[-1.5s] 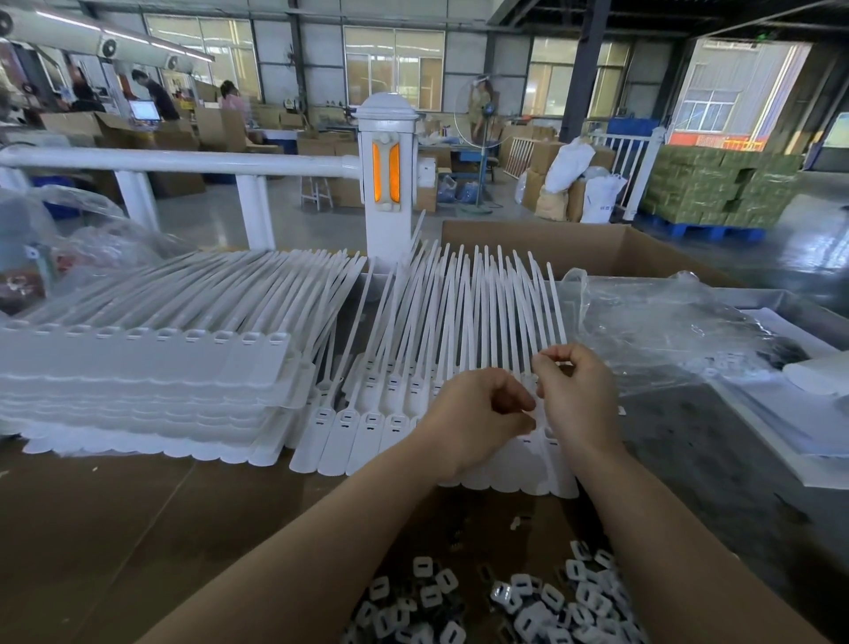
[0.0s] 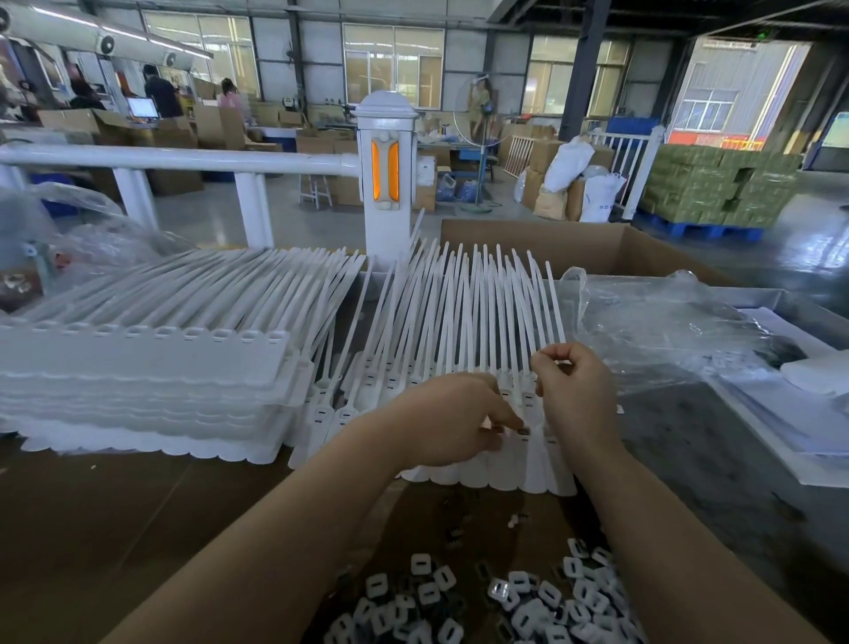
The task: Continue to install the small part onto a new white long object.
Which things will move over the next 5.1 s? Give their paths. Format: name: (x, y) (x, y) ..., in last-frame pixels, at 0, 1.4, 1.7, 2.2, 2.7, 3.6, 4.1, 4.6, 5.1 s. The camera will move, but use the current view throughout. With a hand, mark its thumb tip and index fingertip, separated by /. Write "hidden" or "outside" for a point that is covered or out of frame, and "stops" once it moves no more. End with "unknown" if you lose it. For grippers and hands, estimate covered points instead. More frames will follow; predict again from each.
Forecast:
small metal locking clip: hidden hidden (497, 521) (467, 379) (472, 379) (506, 377) (491, 375) hidden hidden
left hand: (502, 436)/(528, 419) (501, 526)/(504, 510) (490, 510)/(500, 510) (460, 386)/(466, 372) (463, 379)/(470, 370) (504, 373)/(504, 386) (489, 372)/(493, 366) (511, 374)/(515, 361) (511, 374)/(506, 370)
right hand: (539, 352)/(536, 352) (542, 350)/(540, 352) (542, 351)/(541, 352) (487, 368)/(480, 367) (478, 377)/(474, 379) (540, 345)/(529, 347) (558, 342)/(548, 342) stops

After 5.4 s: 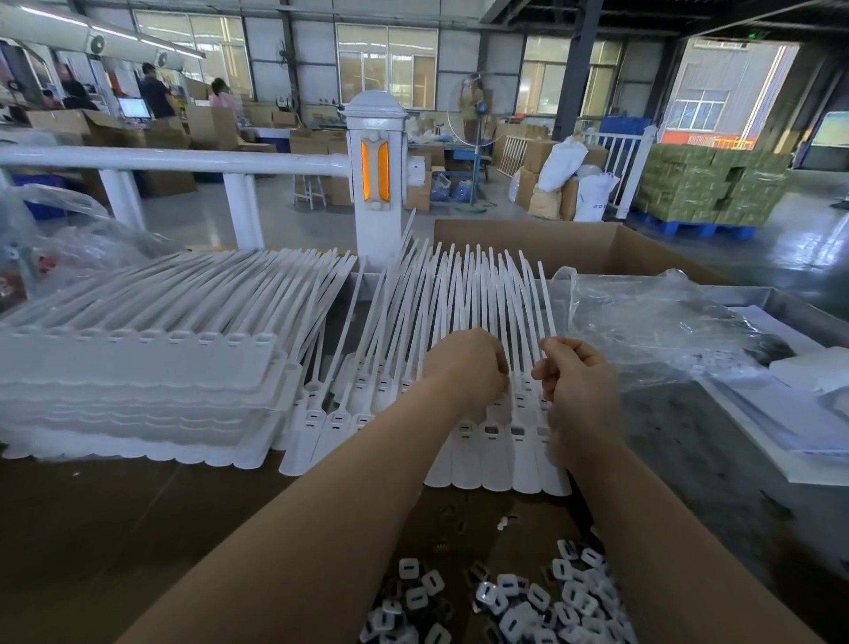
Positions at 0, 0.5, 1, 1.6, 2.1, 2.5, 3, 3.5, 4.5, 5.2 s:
small metal locking clip: hidden (516, 350) (514, 350) (511, 349) (532, 378) (548, 427) hidden hidden (541, 438) (541, 437)
left hand: (501, 375)/(502, 367) (505, 349)/(515, 348) (507, 355)/(516, 347) (503, 349)/(512, 342) (530, 374)/(533, 377) (547, 413)/(540, 417) (544, 423)/(530, 420) (544, 426)/(539, 417) (531, 423)/(549, 427) (541, 428)/(547, 429)
right hand: (549, 342)/(539, 342) (526, 339)/(520, 346) (519, 352)/(514, 350) (513, 347)/(528, 336) (562, 340)/(566, 332) (576, 342)/(577, 334) (573, 342)/(573, 333) (574, 341)/(573, 333) (568, 345)/(567, 334) (567, 346)/(565, 336)

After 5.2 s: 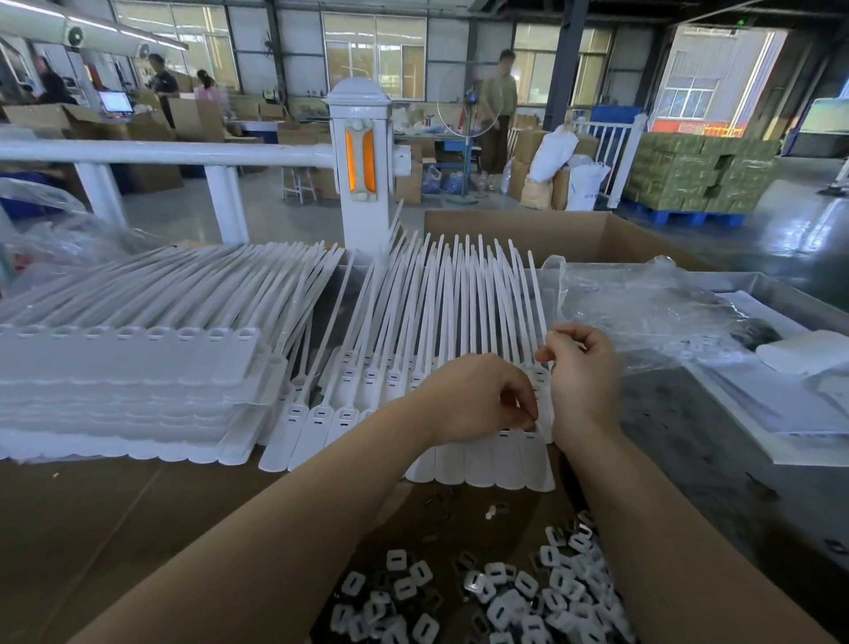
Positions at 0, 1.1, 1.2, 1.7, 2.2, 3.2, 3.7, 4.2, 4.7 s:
small white plastic cap: hidden hidden hidden hidden hidden (436, 571) (439, 397) (449, 389) (475, 406)
left hand: (530, 417)/(536, 418) (535, 415)/(532, 413) (536, 411)/(527, 413) (539, 417)/(526, 414) (511, 393)/(524, 391) (433, 577)/(444, 546) (439, 404)/(435, 400) (439, 382)/(441, 384) (476, 399)/(473, 412)
right hand: (556, 334)/(554, 324) (555, 335)/(552, 326) (554, 335)/(552, 324) (553, 337)/(553, 324) (554, 335)/(554, 324) (528, 335)/(524, 331) (454, 368)/(447, 370) (446, 378)/(444, 381) (477, 351)/(473, 356)

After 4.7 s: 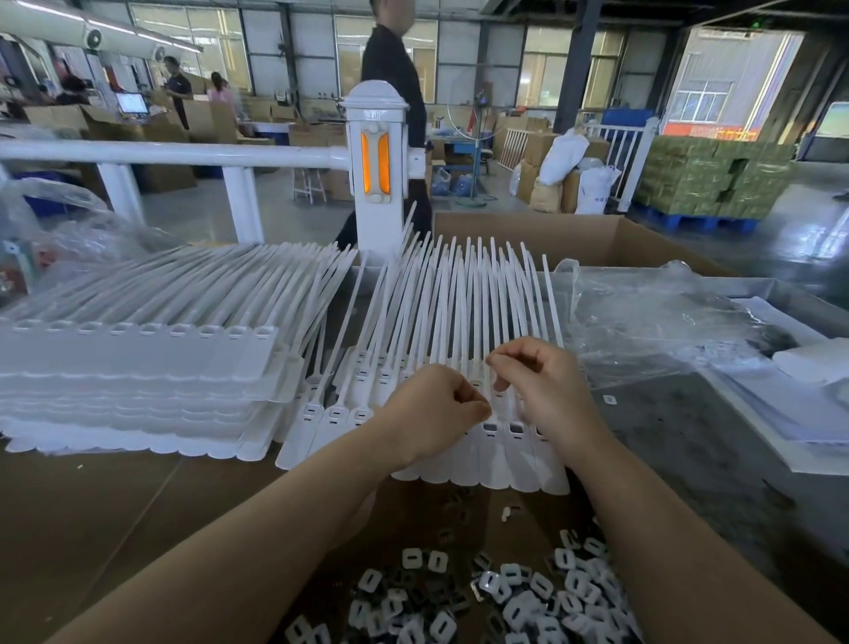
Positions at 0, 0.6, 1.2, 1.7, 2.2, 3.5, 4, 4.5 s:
small white plastic cap: (487, 409) (488, 425) stops
small white plastic cap: hidden hidden hidden hidden hidden (511, 402) (518, 425) (516, 429)
left hand: (489, 402)/(486, 415) (493, 405)/(491, 408) (476, 420)/(504, 418) (470, 417)/(503, 413) unknown

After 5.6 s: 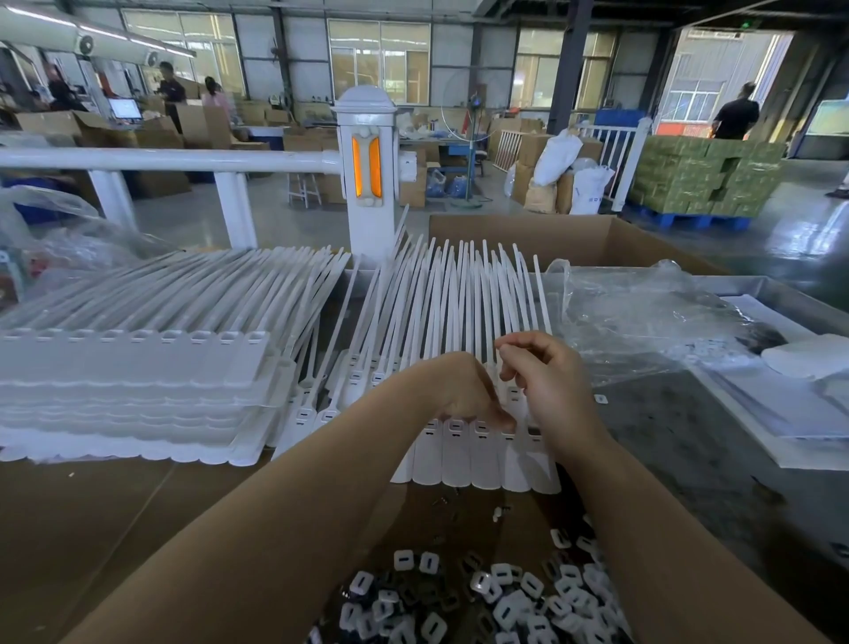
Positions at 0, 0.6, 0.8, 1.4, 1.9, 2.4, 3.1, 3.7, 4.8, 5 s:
small white plastic cap: (403, 560) (403, 560) (403, 560) (403, 560) (408, 562) (410, 566) (488, 414) (496, 421) (536, 431) (536, 431)
left hand: (515, 422)/(492, 417) (511, 422)/(484, 410) (514, 422)/(482, 415) (476, 463)/(475, 447) (414, 576)/(429, 555) (412, 574)/(417, 558) (486, 420)/(490, 420) (484, 424)/(495, 424) (524, 422)/(515, 428) (525, 416)/(517, 422)
right hand: (506, 348)/(495, 342) (503, 348)/(493, 342) (503, 347)/(493, 342) (504, 350)/(494, 344) (502, 352)/(492, 345) (502, 352)/(494, 345) (517, 343)/(508, 337) (515, 343)/(509, 336) (523, 339)/(517, 332) (524, 338)/(517, 332)

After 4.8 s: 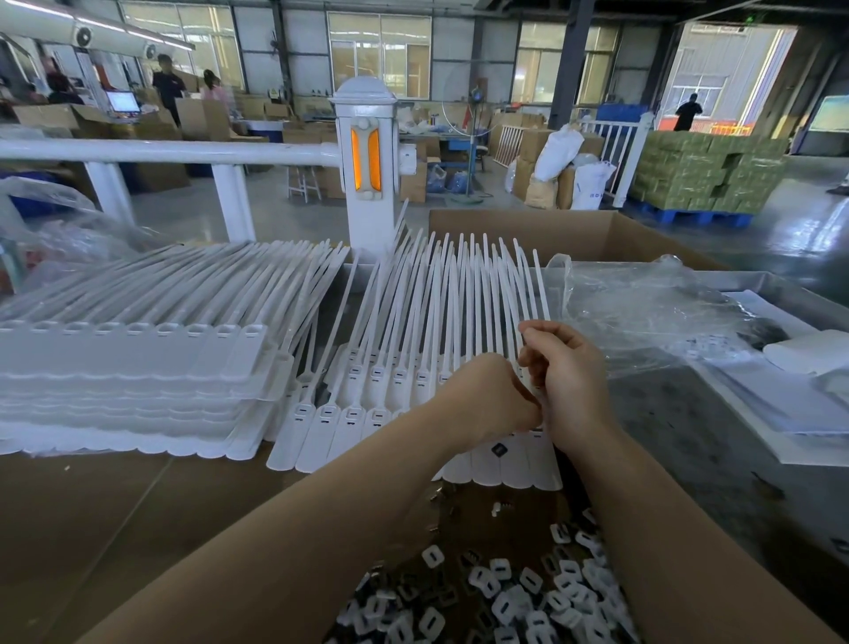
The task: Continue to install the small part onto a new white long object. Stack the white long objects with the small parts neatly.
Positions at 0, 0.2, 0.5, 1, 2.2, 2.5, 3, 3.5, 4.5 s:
strip of white plastic seal ties: (424, 394) (424, 394) (424, 394) (424, 394) (424, 394) (424, 394) (426, 404) (433, 398) (445, 350)
left hand: (524, 416)/(515, 422) (526, 410)/(518, 416) (531, 414)/(517, 412) (522, 403)/(540, 415) (502, 524)/(529, 449) (503, 537)/(546, 473) (395, 411)/(360, 342) (373, 369)/(374, 360) (367, 339)/(356, 294)
right hand: (524, 333)/(518, 326) (525, 332)/(518, 326) (524, 332)/(517, 324) (525, 333)/(517, 326) (524, 338)/(515, 331) (523, 339)/(512, 333) (524, 357)/(532, 360) (531, 355)/(544, 349) (558, 333)/(545, 331)

